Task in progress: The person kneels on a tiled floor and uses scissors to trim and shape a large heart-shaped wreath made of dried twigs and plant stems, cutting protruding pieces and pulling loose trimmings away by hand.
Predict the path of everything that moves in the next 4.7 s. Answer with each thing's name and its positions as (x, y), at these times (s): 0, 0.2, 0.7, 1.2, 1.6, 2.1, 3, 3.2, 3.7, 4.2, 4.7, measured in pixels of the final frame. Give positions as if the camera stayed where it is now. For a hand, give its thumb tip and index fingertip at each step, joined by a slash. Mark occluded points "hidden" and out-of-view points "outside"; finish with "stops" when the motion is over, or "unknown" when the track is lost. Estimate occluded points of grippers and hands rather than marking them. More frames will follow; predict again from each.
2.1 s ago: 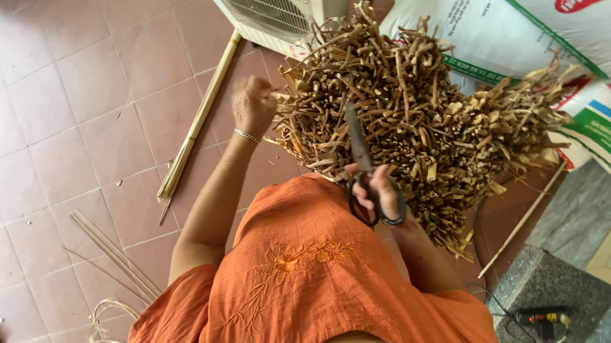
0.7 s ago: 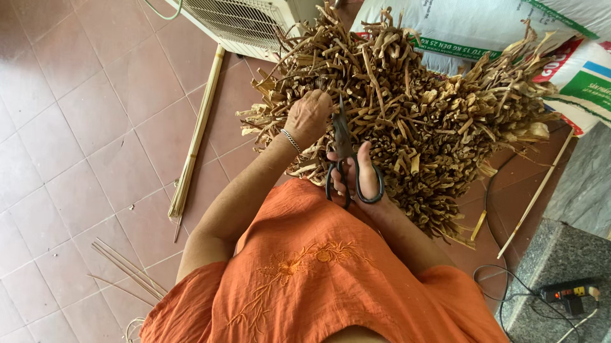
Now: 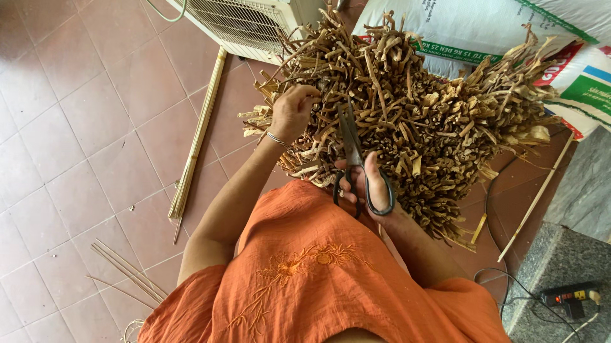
large black-handled scissors: (356, 164) (351, 158) (343, 153) (342, 147) (343, 147) (366, 184) (368, 170) (364, 167) (384, 152) (393, 144) (395, 164)
left hand: (314, 97)/(316, 95) (325, 93)/(329, 92) (319, 95)/(322, 95) (322, 97)/(322, 100) (323, 94)/(321, 97) (271, 134)/(270, 125) (347, 126)/(341, 128) (344, 127)/(337, 129) (351, 185)/(373, 165) (492, 221)/(511, 214) (391, 97)/(388, 98)
right hand: (378, 152)/(337, 166) (373, 144)/(334, 161) (364, 141)/(328, 153) (361, 136)/(328, 150) (353, 140)/(330, 156) (387, 173)/(352, 187) (387, 163)/(353, 172) (377, 162)/(352, 172) (392, 150)/(367, 157) (406, 140)/(380, 150) (406, 152)/(379, 155)

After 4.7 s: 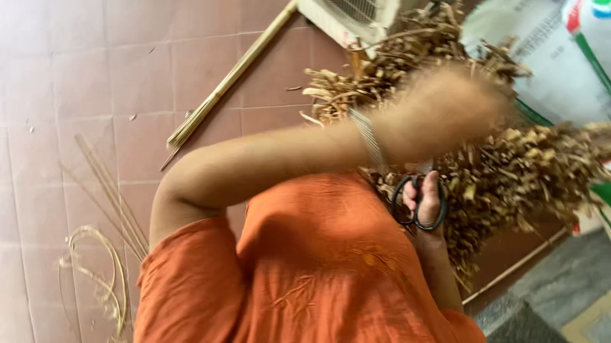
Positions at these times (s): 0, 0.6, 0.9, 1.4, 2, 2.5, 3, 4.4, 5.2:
large black-handled scissors: (422, 183) (392, 185) (387, 182) (388, 184) (375, 163) (388, 169) (376, 185) (371, 165) (361, 157)
left hand: (486, 115)/(479, 114) (371, 111)/(373, 101) (372, 120)/(367, 119) (312, 83)/(318, 73) (348, 105)/(344, 108) (307, 87)/(314, 86) (351, 111)/(349, 104) (303, 97)/(308, 92) (319, 96)/(315, 103)
right hand: (440, 177)/(409, 169) (421, 182)/(373, 185) (418, 177)/(368, 183) (408, 183)/(370, 185) (398, 155)/(359, 166) (402, 169)/(373, 172) (400, 175)/(361, 191) (392, 161)/(356, 175) (382, 146)/(346, 169)

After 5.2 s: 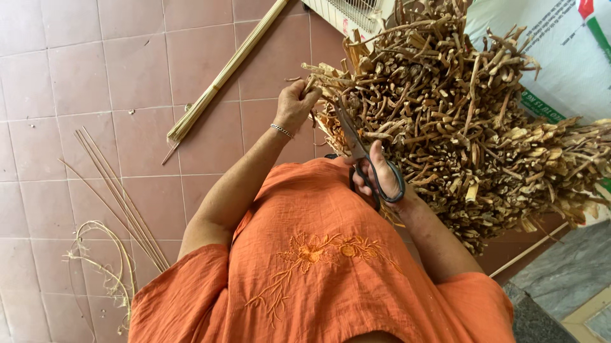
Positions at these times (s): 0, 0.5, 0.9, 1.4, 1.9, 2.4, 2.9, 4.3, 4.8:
large black-handled scissors: (361, 154) (352, 151) (355, 144) (348, 134) (352, 130) (390, 139) (390, 142) (400, 145) (398, 108)
left hand: (318, 90)/(314, 97) (320, 96)/(320, 97) (310, 85)/(318, 72) (332, 94)/(327, 98) (297, 108)/(299, 101) (344, 75)/(349, 70) (384, 76)/(382, 69) (333, 52)/(337, 54) (392, 44)/(399, 23)
right hand: (382, 143)/(346, 166) (365, 140)/(341, 164) (372, 135)/(341, 154) (361, 121)/(336, 142) (361, 121)/(341, 140) (413, 148)/(370, 138) (410, 147)/(376, 146) (420, 152)/(380, 145) (425, 105)/(379, 112)

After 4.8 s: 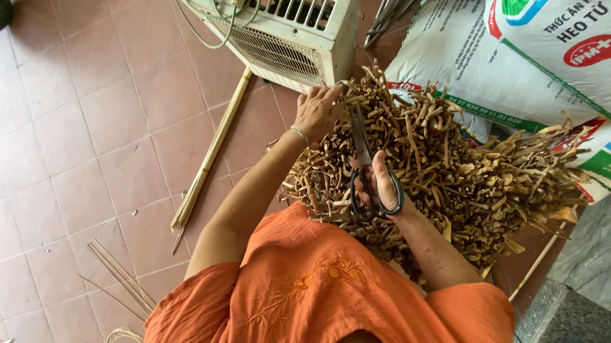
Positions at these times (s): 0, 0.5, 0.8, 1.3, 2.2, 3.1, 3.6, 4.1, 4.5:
large black-handled scissors: (365, 160) (362, 143) (363, 146) (364, 185) (352, 168) (344, 144) (384, 128) (382, 94) (402, 91)
left hand: (342, 104)/(342, 86) (334, 112)/(335, 114) (326, 108)/(330, 109) (332, 134)/(340, 91) (324, 113)/(324, 119) (320, 112)/(319, 120) (274, 125)/(280, 124) (309, 159)/(309, 138) (311, 164)/(307, 141)
right hand: (385, 155)/(350, 165) (378, 134)/(350, 153) (373, 143)/(352, 160) (383, 181)/(351, 193) (361, 155)/(345, 171) (344, 136)/(337, 159) (377, 148)/(384, 126) (381, 109)/(396, 92) (393, 113)/(417, 102)

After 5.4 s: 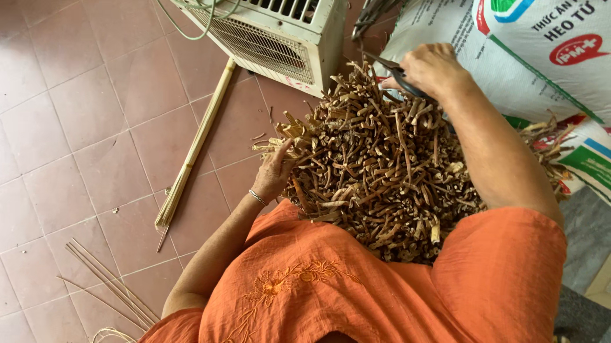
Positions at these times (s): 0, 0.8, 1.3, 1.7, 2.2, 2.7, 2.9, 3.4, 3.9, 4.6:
large black-handled scissors: (399, 73) (464, 135) (440, 93) (437, 91) (434, 102) (468, 115) (433, 168) (356, 221) (320, 203) (360, 234)
left hand: (292, 162)/(290, 139) (290, 154)/(291, 133) (290, 155)/(290, 134) (292, 154)/(292, 135) (293, 154)/(294, 135) (284, 146)/(284, 130) (272, 145)/(273, 136) (301, 149)/(296, 152) (296, 157)/(289, 161) (328, 156)/(333, 146)
right hand: (389, 90)/(418, 86) (438, 174)/(478, 125) (410, 125)/(458, 86) (415, 122)/(457, 80) (423, 124)/(458, 122) (471, 125)/(454, 116) (458, 184)/(416, 169) (376, 228)/(342, 224) (338, 194)/(310, 211) (392, 243)/(349, 240)

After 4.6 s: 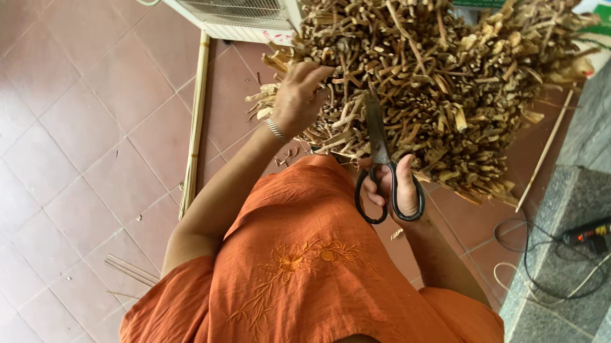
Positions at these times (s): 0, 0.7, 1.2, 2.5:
large black-handled scissors: (381, 158) (375, 155) (370, 149) (372, 155)
left hand: (328, 88)/(330, 75) (337, 107)/(339, 105) (344, 93)/(334, 95) (332, 90)/(323, 97)
right hand: (416, 155)/(371, 169) (404, 148)/(356, 166) (396, 142)/(351, 158) (396, 149)/(355, 163)

